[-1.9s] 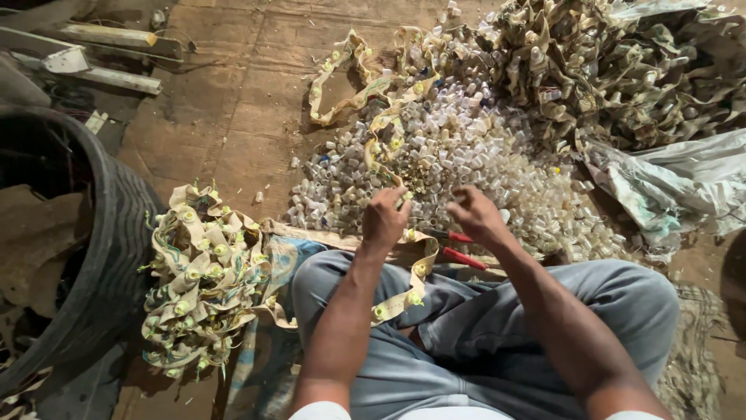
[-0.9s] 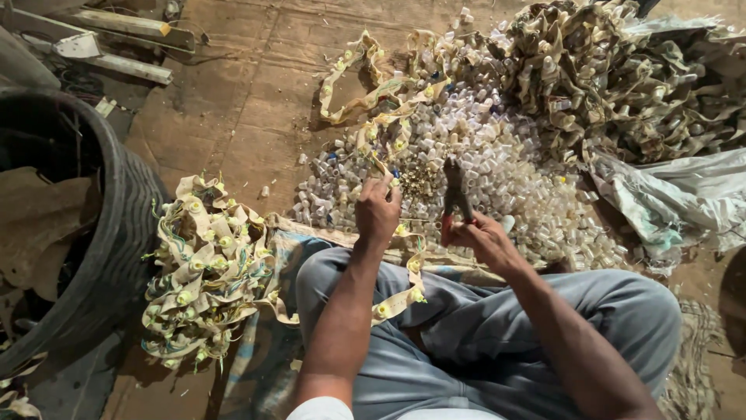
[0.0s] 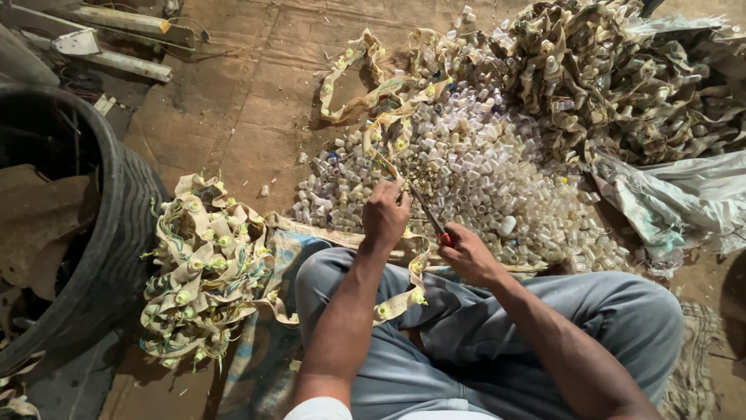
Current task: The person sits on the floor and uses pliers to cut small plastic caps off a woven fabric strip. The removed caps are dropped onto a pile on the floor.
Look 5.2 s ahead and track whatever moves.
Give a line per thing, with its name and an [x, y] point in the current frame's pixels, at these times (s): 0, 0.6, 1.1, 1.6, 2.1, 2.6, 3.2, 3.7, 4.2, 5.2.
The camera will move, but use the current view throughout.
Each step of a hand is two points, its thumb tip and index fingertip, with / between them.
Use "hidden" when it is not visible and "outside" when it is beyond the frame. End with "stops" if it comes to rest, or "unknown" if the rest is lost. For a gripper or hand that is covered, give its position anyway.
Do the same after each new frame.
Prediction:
red-handled pliers: [432, 218] [432, 225] [443, 215] [472, 243] [462, 229] [454, 216] [471, 200] [440, 217] [438, 216] [456, 217]
woven fabric strip with caps: [396, 182] [389, 180] [390, 180] [430, 203] [428, 200] [410, 193] [400, 188] stops
left hand: [406, 193]/[401, 179] [393, 185]/[384, 169] [397, 194]/[394, 171] [415, 225]/[438, 202] [431, 220]/[439, 204] [419, 205]/[416, 190] [405, 196]/[401, 180] [408, 194]/[405, 178] [411, 195]/[409, 180] [402, 192]/[397, 178]
right hand: [437, 248]/[446, 245] [432, 236]/[434, 244] [445, 232]/[443, 235] [461, 205]/[459, 193] [448, 215]/[442, 211] [465, 235]/[473, 216] [467, 224]/[465, 234] [443, 245]/[451, 249] [442, 243]/[446, 247] [461, 225]/[466, 218]

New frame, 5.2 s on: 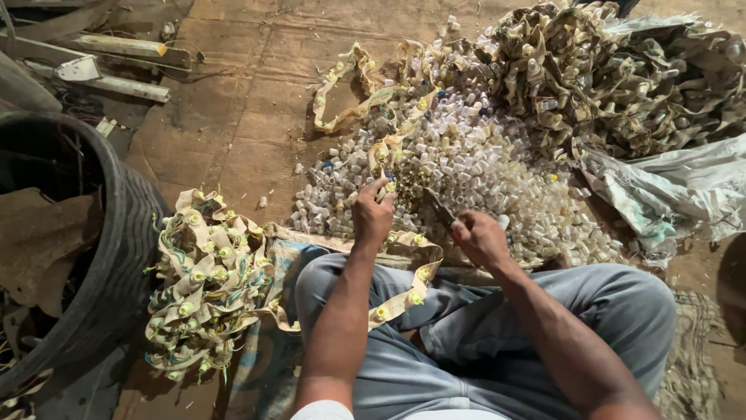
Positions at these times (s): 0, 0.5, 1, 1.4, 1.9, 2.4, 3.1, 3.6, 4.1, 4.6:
red-handled pliers: [446, 216] [453, 249] [456, 247] [442, 228] [452, 203] [461, 196] [472, 191] [470, 194] [452, 201] [458, 205]
woven fabric strip with caps: [387, 187] [398, 206] [396, 202] [395, 172] [388, 177] [388, 187] [399, 183] [406, 184] [397, 183] [395, 178]
left hand: [392, 194]/[386, 181] [406, 227]/[407, 223] [403, 213]/[399, 199] [394, 172]/[382, 165] [383, 173]/[388, 171] [388, 190]/[390, 188] [400, 184]/[403, 182] [406, 190]/[412, 194] [392, 188]/[399, 191] [395, 182]/[393, 183]
right hand: [451, 223]/[457, 216] [257, 302]/[252, 290] [452, 231]/[460, 212] [452, 249]/[464, 236] [455, 235]/[456, 227] [462, 230]/[458, 225] [464, 222]/[464, 218] [447, 219]/[450, 212] [438, 218]/[435, 211] [453, 243]/[450, 227]

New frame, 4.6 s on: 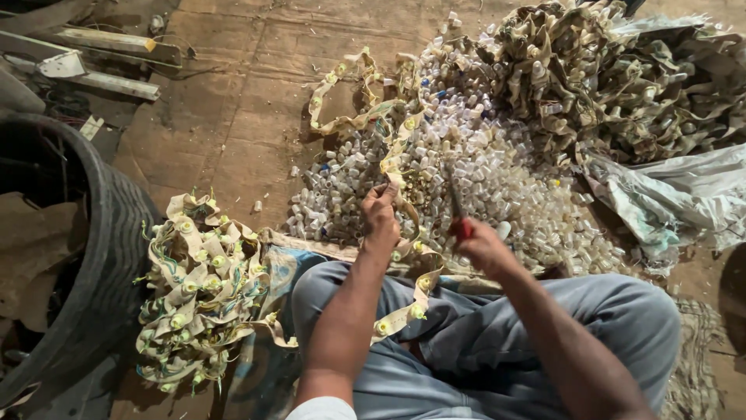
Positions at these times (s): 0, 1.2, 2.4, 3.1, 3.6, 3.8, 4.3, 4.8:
red-handled pliers: [457, 210] [435, 215] [440, 213] [458, 245] stops
woven fabric strip with caps: [393, 182] [398, 185] [386, 193] [405, 194] [375, 191] [415, 194] [398, 187] [428, 209]
left hand: [393, 185]/[390, 186] [402, 192]/[397, 195] [374, 194]/[384, 181] [378, 204]/[394, 186] [344, 203]/[356, 186] [380, 220]/[402, 209] [371, 193]/[378, 177] [410, 207]/[413, 200]
right hand: [451, 250]/[448, 233] [454, 245]/[450, 229] [445, 243]/[444, 242] [460, 190]/[457, 175] [428, 201]/[427, 200] [367, 161]/[366, 143] [415, 210]/[411, 203] [447, 204]/[442, 194]

